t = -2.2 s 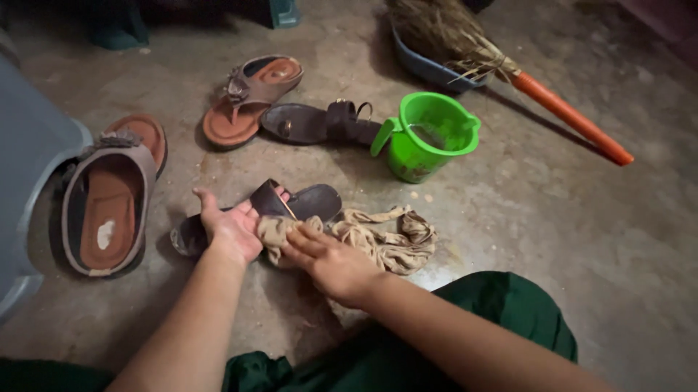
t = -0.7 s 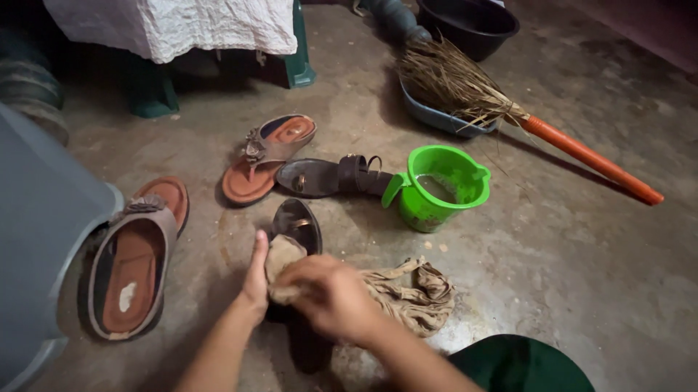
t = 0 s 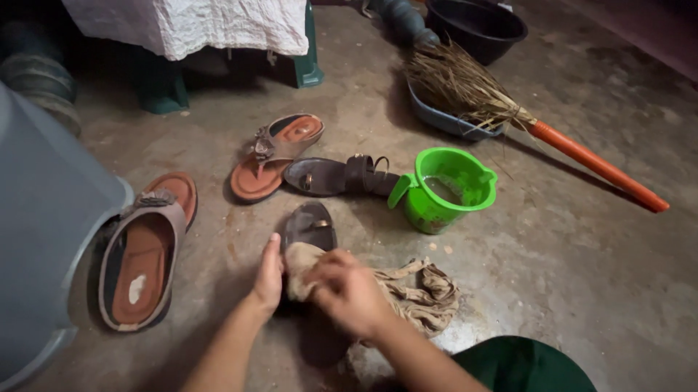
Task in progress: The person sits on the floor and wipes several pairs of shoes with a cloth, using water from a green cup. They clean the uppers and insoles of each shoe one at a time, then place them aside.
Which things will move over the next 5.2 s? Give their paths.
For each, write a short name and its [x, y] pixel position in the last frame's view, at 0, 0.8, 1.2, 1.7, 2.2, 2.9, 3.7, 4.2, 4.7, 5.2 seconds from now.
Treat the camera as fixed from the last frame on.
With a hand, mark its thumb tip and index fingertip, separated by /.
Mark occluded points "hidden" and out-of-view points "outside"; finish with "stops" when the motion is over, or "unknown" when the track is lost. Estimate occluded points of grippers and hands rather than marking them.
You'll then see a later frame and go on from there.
dark brown toe-ring sandal: [313, 281] [304, 295] [292, 304] [304, 304] [302, 311] [308, 305] [306, 299] [311, 295] [312, 297] [309, 292]
beige cloth: [398, 296] [386, 298] [383, 300] [378, 312] [397, 300] [386, 315] [374, 290] [375, 303] [376, 308] [383, 309]
left hand: [267, 237]/[305, 259] [301, 250]/[297, 275] [302, 255]/[303, 255] [307, 283]/[302, 286] [290, 292]/[289, 285] [299, 287]/[292, 281] [302, 299]/[290, 243] [307, 298]/[291, 250] stops
right hand: [320, 290]/[311, 274] [394, 251]/[385, 247] [383, 244]/[380, 238] [346, 254]/[342, 235] [334, 327]/[307, 294] [339, 301]/[307, 290] [383, 229]/[359, 205] [336, 258]/[328, 253] [335, 269]/[332, 257] [352, 282]/[336, 267]

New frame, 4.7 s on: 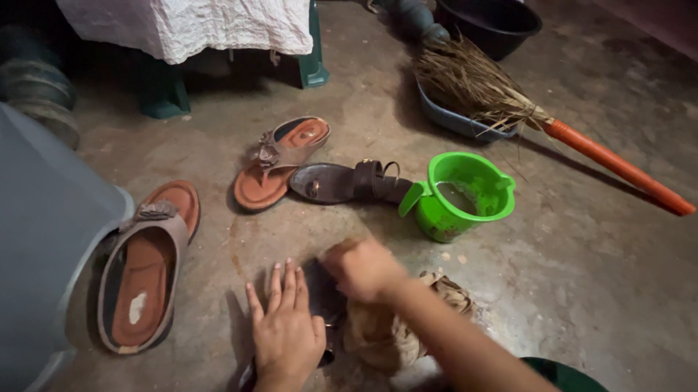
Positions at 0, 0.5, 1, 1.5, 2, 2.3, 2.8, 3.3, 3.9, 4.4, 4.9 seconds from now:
dark brown toe-ring sandal: [318, 316] [316, 310] [315, 310] [315, 310] [310, 311] [314, 315] [314, 307] [300, 288] [293, 294] [298, 286] [305, 294]
beige cloth: [387, 327] [394, 327] [392, 325] [389, 323] [423, 327] [420, 327] [402, 340] [402, 333] [412, 306] [417, 301] [425, 335]
left hand: [314, 317]/[297, 266] [312, 317]/[295, 266] [311, 316]/[296, 267] [315, 314]/[298, 266] [307, 315]/[290, 273] [305, 313]/[307, 310] [298, 301]/[300, 299] [277, 277]/[276, 275] [249, 248]/[256, 237] [262, 245]/[264, 238] [260, 255]/[251, 236]
right hand: [343, 285]/[339, 271] [361, 297]/[344, 281] [369, 281]/[358, 274] [358, 273]/[343, 256] [367, 329]/[353, 318] [347, 328]/[325, 306] [374, 300]/[364, 291] [396, 256]/[395, 242] [320, 351]/[304, 324] [345, 355]/[310, 303] [420, 330]/[387, 313]

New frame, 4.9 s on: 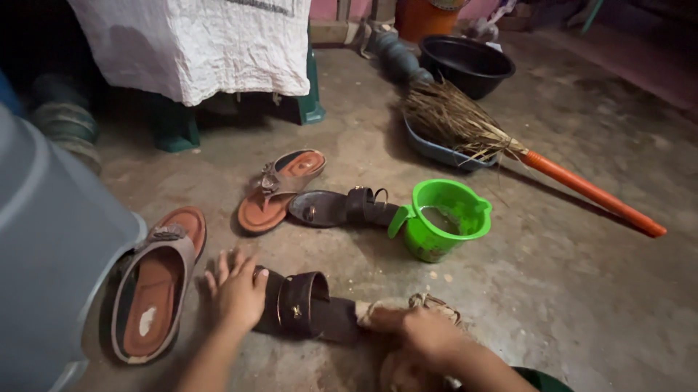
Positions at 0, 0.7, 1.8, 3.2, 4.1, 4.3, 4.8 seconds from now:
dark brown toe-ring sandal: [303, 307] [303, 303] [305, 299] [280, 279] [331, 307] [321, 305] [299, 284]
beige cloth: [412, 343] [398, 333] [392, 319] [432, 333] [436, 329] [456, 327] [415, 325]
left hand: [263, 270]/[255, 253] [272, 279]/[271, 273] [305, 273]/[306, 289] [237, 261]/[241, 269] [313, 276]/[325, 286] [301, 274]/[319, 281] [264, 275]/[279, 274]
right hand: [407, 338]/[378, 323] [362, 283]/[348, 257] [395, 260]/[398, 242] [348, 359]/[326, 346] [376, 230]/[384, 219] [348, 264]/[355, 252] [324, 317]/[325, 317]

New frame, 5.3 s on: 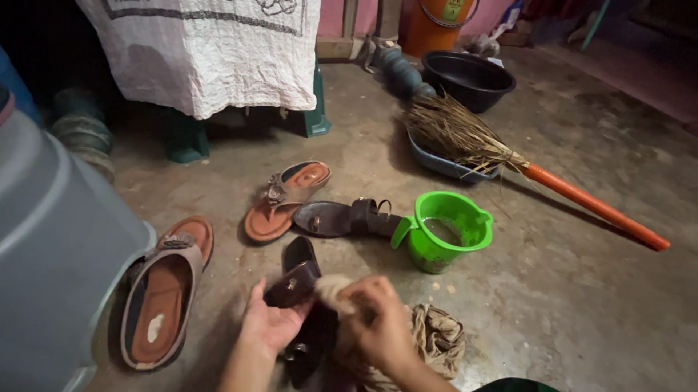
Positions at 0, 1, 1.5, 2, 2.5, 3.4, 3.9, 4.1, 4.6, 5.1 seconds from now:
dark brown toe-ring sandal: [303, 305] [316, 303] [310, 308] [311, 313] [310, 288] [323, 243] [335, 210] [345, 212] [358, 244] [358, 244]
beige cloth: [414, 343] [406, 342] [401, 344] [423, 336] [397, 281] [397, 281] [397, 281] [397, 281] [429, 300] [455, 304]
tan flower thong sandal: [285, 200] [285, 200] [285, 200] [285, 200] [285, 200] [285, 200] [285, 200] [293, 198] [257, 245] [279, 310]
left hand: [264, 279]/[299, 279] [269, 271]/[309, 290] [249, 279]/[300, 296] [252, 283]/[300, 299] [305, 281]/[297, 298] [296, 268]/[290, 243] [290, 250]/[294, 227] [292, 205]/[294, 185] [271, 261]/[269, 240] [268, 323]/[264, 315]
right hand: [355, 320]/[348, 306] [340, 362]/[317, 345] [318, 384]/[312, 368] [380, 342]/[362, 337] [405, 282]/[398, 250] [349, 260]/[356, 236] [359, 225]/[367, 212] [394, 255]/[392, 242] [435, 299]/[438, 289] [448, 256]/[451, 254]

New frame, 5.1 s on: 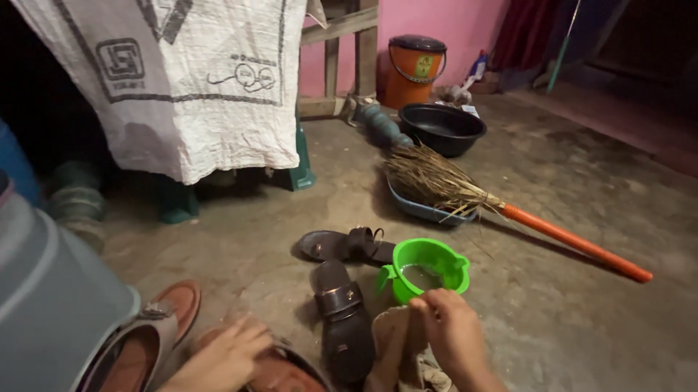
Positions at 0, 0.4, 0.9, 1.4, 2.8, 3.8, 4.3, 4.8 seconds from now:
beige cloth: [401, 354] [388, 379] [377, 381] [347, 374] [374, 376] [356, 369] [383, 384] outside
tan flower thong sandal: [262, 368] [281, 386] [296, 376] [299, 382] [304, 381] [304, 375] [298, 375] outside
left hand: [246, 383]/[243, 375] [261, 372]/[279, 361] [261, 342]/[267, 326] [273, 330]/[267, 321] [261, 343]/[260, 322] [263, 347]/[257, 320] [265, 335]/[238, 353] outside
right hand: [418, 302]/[422, 301] [351, 387]/[347, 380] [358, 355]/[356, 342] [397, 311]/[395, 308] outside outside outside/[334, 340] [367, 382]/[364, 361]

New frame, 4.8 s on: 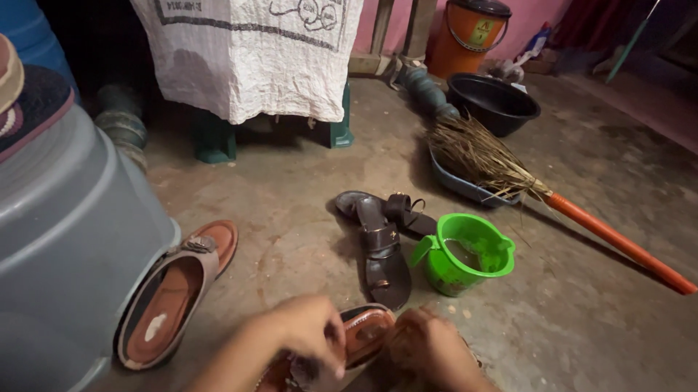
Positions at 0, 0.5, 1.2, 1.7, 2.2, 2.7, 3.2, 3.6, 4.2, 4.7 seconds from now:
beige cloth: [406, 357] [411, 359] [413, 352] [411, 350] [420, 353] [421, 359] [427, 362] [431, 359] [426, 357] [412, 355]
tan flower thong sandal: [329, 348] [334, 350] [312, 332] [310, 328] [329, 321] [330, 331] [327, 323] stops
left hand: [334, 372]/[332, 348] [323, 385]/[322, 366] [296, 295]/[312, 296] [296, 292]/[310, 295] [319, 314]/[324, 302] [319, 310]/[327, 305] [308, 293]/[315, 297] [313, 291]/[315, 292] [309, 293]/[318, 307] [310, 293]/[319, 307]
right hand: [400, 346]/[399, 325] [421, 310]/[416, 302] [313, 318]/[311, 303] [330, 312]/[332, 292] [341, 319]/[347, 308] [336, 334]/[342, 317] [328, 336]/[326, 314] [348, 318]/[342, 307] [380, 302]/[375, 292] [384, 305]/[381, 292]

